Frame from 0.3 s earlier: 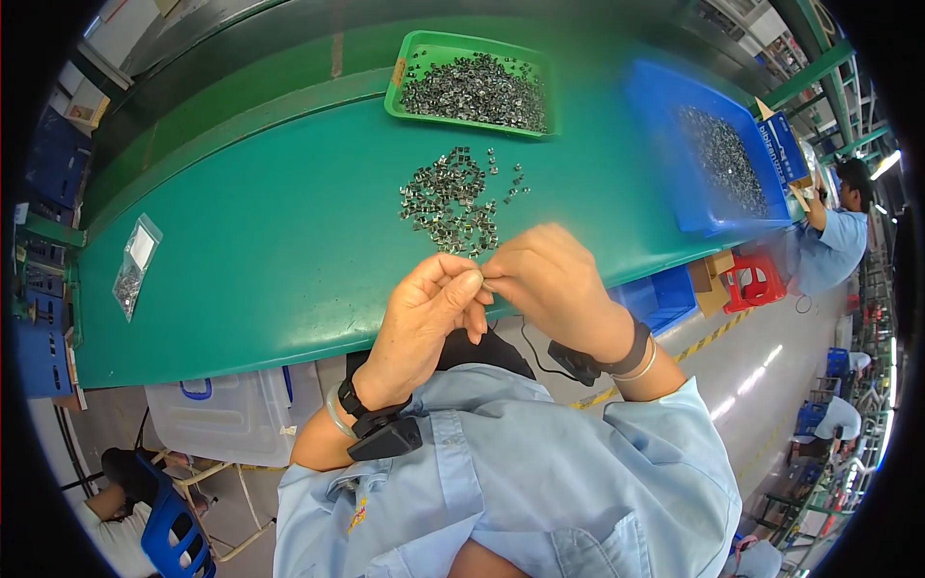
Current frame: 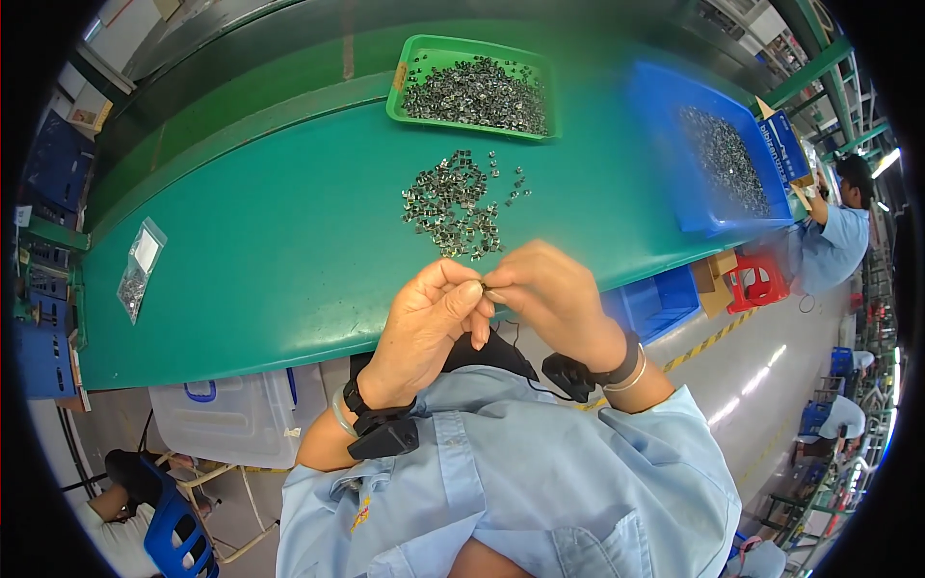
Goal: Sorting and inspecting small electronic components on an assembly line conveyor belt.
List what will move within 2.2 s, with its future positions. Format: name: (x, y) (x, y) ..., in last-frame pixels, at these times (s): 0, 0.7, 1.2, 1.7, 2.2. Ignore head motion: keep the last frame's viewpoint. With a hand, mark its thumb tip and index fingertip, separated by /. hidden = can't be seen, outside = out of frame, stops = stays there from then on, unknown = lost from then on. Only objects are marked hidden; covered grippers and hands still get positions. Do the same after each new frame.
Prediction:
small black and silver electronic component: (484, 286) (489, 299) (486, 312) (485, 304) (488, 301)
left hand: (468, 284)/(478, 286) (474, 293)/(479, 298) (466, 302)/(473, 310) (470, 297)/(478, 301) (469, 298)/(477, 302)
right hand: (494, 296)/(495, 283) (498, 307)/(499, 291) (489, 320)/(499, 308) (488, 309)/(496, 300) (491, 307)/(500, 295)

